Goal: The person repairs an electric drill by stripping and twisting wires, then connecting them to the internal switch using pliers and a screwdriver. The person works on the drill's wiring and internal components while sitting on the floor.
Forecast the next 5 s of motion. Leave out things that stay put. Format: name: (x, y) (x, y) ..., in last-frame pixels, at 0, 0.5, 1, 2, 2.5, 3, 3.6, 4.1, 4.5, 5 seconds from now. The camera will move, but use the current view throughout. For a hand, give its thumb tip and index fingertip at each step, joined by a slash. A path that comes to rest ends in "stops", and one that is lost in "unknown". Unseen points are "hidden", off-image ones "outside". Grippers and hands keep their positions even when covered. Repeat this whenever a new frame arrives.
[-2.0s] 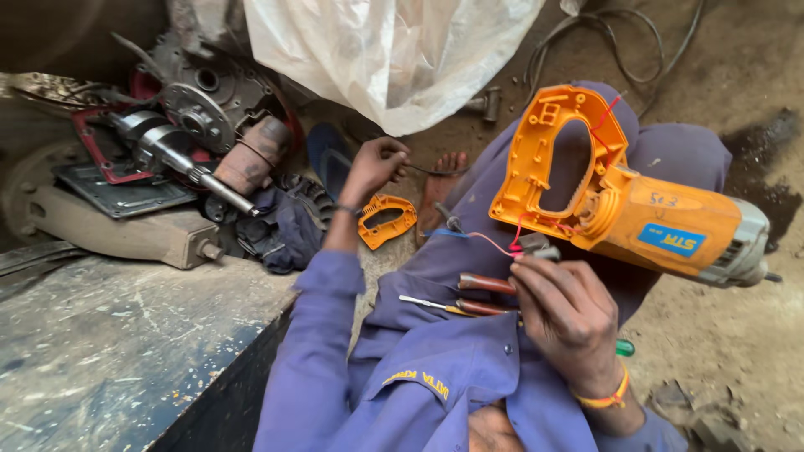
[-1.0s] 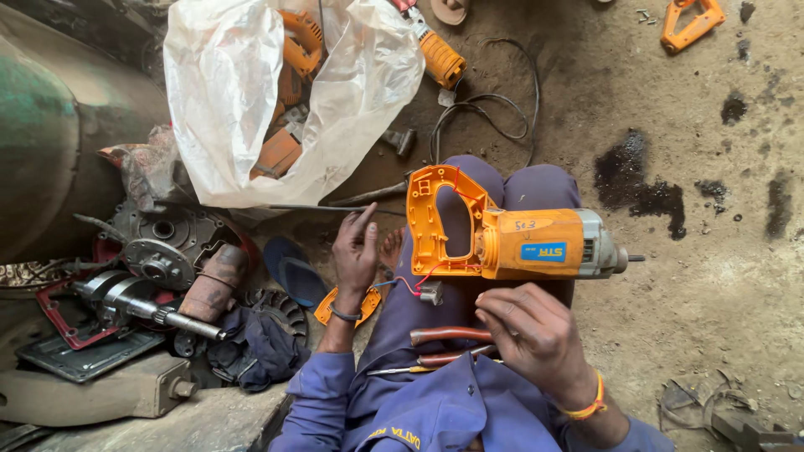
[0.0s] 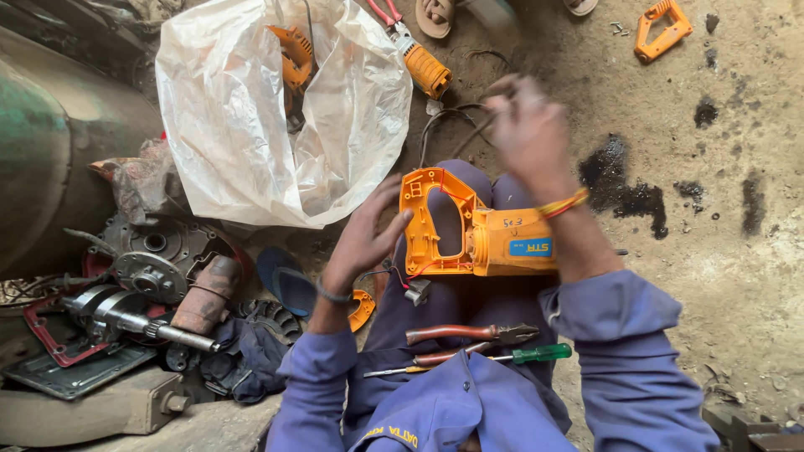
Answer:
short cord stub with grey sleeve: hidden (356, 281) (404, 267) (437, 252) (429, 218) (451, 215) (440, 229) (424, 235) (420, 232) (418, 234)
small grey drill switch: (417, 291) (417, 291) hidden hidden hidden (451, 287) (461, 305) (443, 303) stops
black cable piece: (475, 132) (512, 146) stops
left hand: (407, 214)/(403, 186) (357, 279)/(358, 275) (437, 338)/(453, 320) (428, 287)/(424, 275) (432, 298)/(434, 280) (431, 301)/(429, 288) (420, 296)/(416, 268) (416, 299)/(414, 293) (403, 291)/(396, 271) (400, 290)/(394, 271)
right hand: (491, 102)/(497, 90) (520, 235)/(523, 222) (443, 333)/(434, 303) (476, 296)/(467, 295) (467, 271)/(463, 261) (477, 303)/(474, 268) (458, 322)/(457, 296) (493, 322)/(498, 295) (547, 368)/(544, 346) (544, 365)/(543, 342)

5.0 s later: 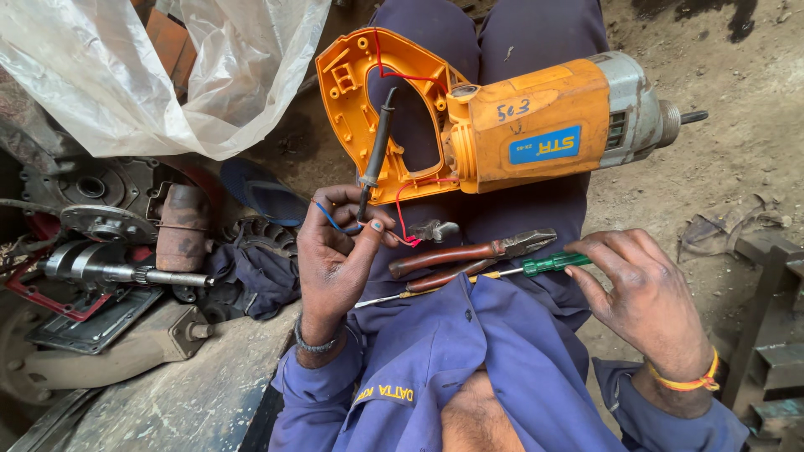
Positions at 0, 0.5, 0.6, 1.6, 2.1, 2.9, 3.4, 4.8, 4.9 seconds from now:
red-handled pliers: (480, 256) (480, 256) (480, 256) (654, 242) (451, 272) (527, 275) (495, 279) (460, 247) (457, 245)
short cord stub with grey sleeve: (378, 148) (380, 149) (379, 148) (374, 148) (408, 173) (349, 171) (322, 196) (336, 211) (332, 212)
left hand: (377, 220)/(365, 196) (379, 220)/(366, 196) (381, 220)/(369, 198) (400, 217)/(405, 199) (413, 251)/(413, 251) (373, 229)/(382, 223) (402, 239)/(403, 218) (394, 239)/(382, 212) (393, 239)/(378, 212)
right hand: (573, 274)/(573, 249) (533, 272)/(538, 243) (489, 280)/(489, 235) (770, 297)/(754, 264) (484, 324)/(475, 273) (541, 343)/(515, 325) (520, 345)/(482, 308) (471, 302)/(455, 256) (468, 301)/(456, 265)

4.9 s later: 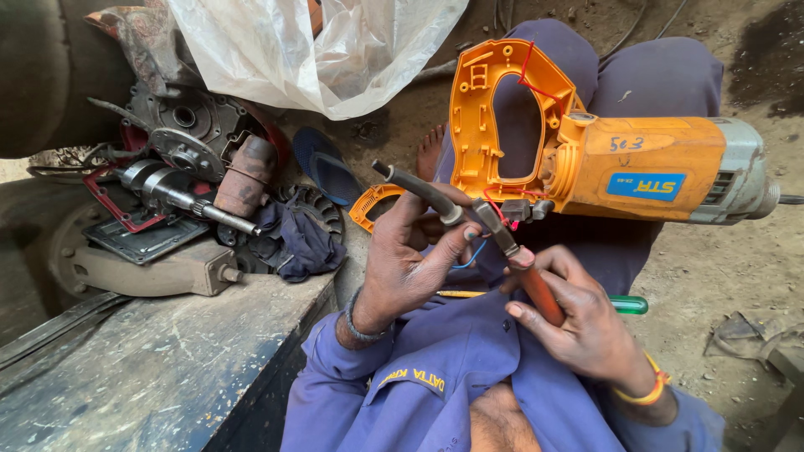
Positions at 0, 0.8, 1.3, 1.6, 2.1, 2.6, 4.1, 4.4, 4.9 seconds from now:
red-handled pliers: (519, 257) (523, 271) (517, 274) (496, 274) (505, 268) (511, 299) (541, 295) (478, 311) (478, 311)
short cord stub with grey sleeve: (422, 191) (405, 250) (417, 233) (432, 232) (394, 208) hidden hidden hidden hidden
small grey drill switch: (524, 210) (524, 210) hidden hidden hidden hidden (483, 243) (493, 240) (505, 229)
left hand: (469, 231)/(464, 203) (460, 252)/(457, 235) (467, 242)/(464, 229) (463, 242)/(465, 230) (449, 230)/(446, 219) (306, 32)/outside (459, 238)/(469, 224) (480, 215)/(485, 202) (496, 205)/(513, 199)
right hand: (513, 313)/(510, 276) (486, 314)/(484, 278) (497, 315)/(495, 318) (495, 311)/(483, 280) (502, 299)/(493, 294) (498, 313)/(491, 298) (585, 316)/(591, 260) (544, 290)/(553, 240) (519, 231)/(522, 219)

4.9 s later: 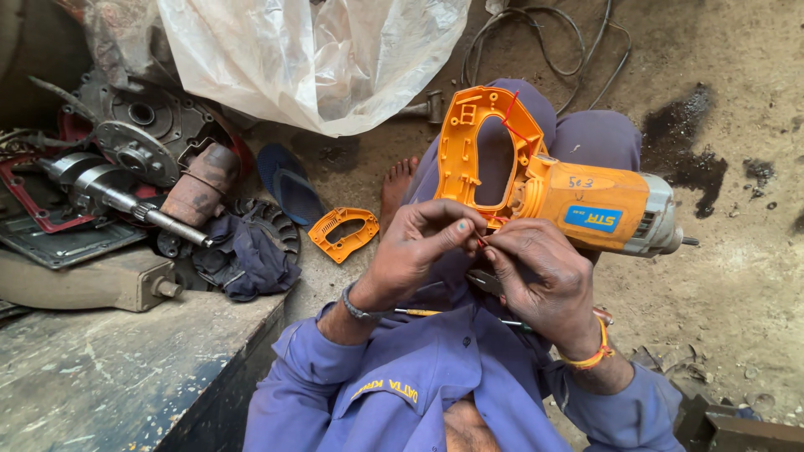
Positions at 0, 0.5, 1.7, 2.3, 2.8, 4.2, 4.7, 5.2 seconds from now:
red-handled pliers: (487, 282) (487, 282) (536, 312) (637, 331) (565, 296) (518, 255) (493, 243) (522, 237)
small grey drill switch: (482, 244) hidden (464, 217) (464, 232) (457, 235) (461, 235) (472, 246) (462, 245)
left hand: (469, 226)/(484, 223) (482, 241)/(491, 232) (484, 207)/(489, 198) (493, 226)/(497, 212) (488, 226)/(488, 220) (493, 225)/(485, 220) (501, 235)/(490, 231) (483, 238)/(483, 231)
right hand: (489, 250)/(493, 238) (499, 260)/(504, 243) (566, 352)/(570, 325) (572, 322)/(559, 308) (545, 374)/(522, 345) (522, 295)/(519, 261) (510, 291)/(515, 252) (493, 279)/(520, 231)

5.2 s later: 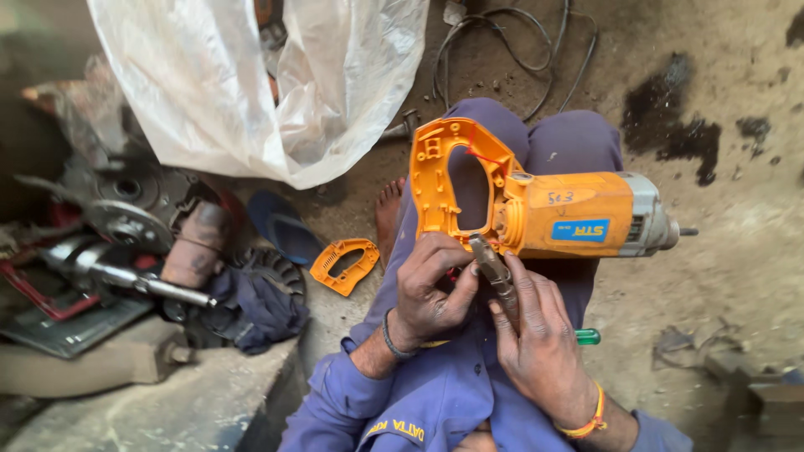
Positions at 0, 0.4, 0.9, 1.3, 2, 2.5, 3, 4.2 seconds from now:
red-handled pliers: (500, 282) (489, 280) (484, 283) (485, 279) (479, 280) (501, 288) (503, 296) (493, 283)
small grey drill switch: (454, 276) (447, 276) (438, 277) (435, 276) (428, 276) hidden hidden hidden
left hand: (474, 264)/(472, 259) (467, 267)/(464, 257) (467, 264)/(462, 256) (466, 263)/(463, 256) (457, 265)/(454, 260) (476, 272)/(471, 262) (472, 293)/(478, 266) (472, 268)/(466, 262)
right hand: (493, 303)/(511, 251) (490, 310)/(510, 255) (478, 312)/(485, 279) (477, 310)/(481, 264) (471, 306)/(489, 263) (494, 327)/(485, 299) (495, 332)/(485, 305) (483, 310)/(490, 265)

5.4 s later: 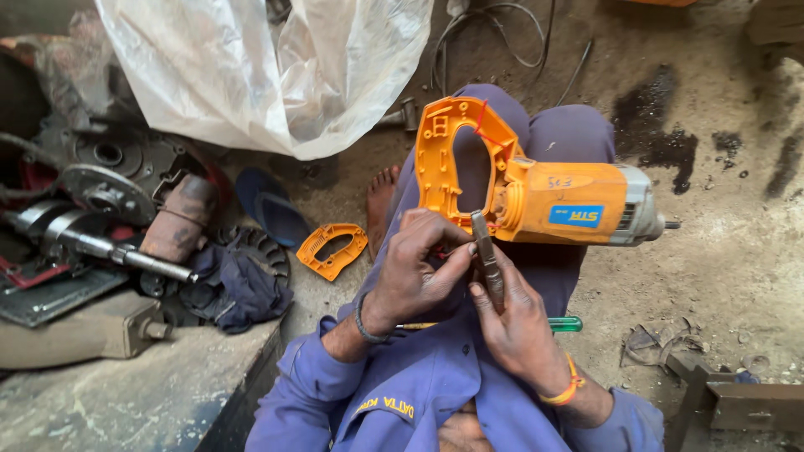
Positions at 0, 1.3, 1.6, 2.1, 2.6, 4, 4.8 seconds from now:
red-handled pliers: (489, 261) (485, 267) (485, 262) (498, 274) (489, 267) (507, 278) (519, 280)
left hand: (469, 248)/(461, 243) (465, 245)/(457, 242) (464, 247)/(457, 241) (471, 263)/(475, 245) (467, 268)/(467, 256) (505, 265)/(488, 258) (498, 258)/(446, 261)
right hand: (474, 284)/(485, 240) (473, 283)/(488, 229) (472, 289)/(481, 244) (487, 303)/(478, 273) (486, 276)/(478, 259) (530, 243)/(476, 263) (561, 243)/(514, 272)

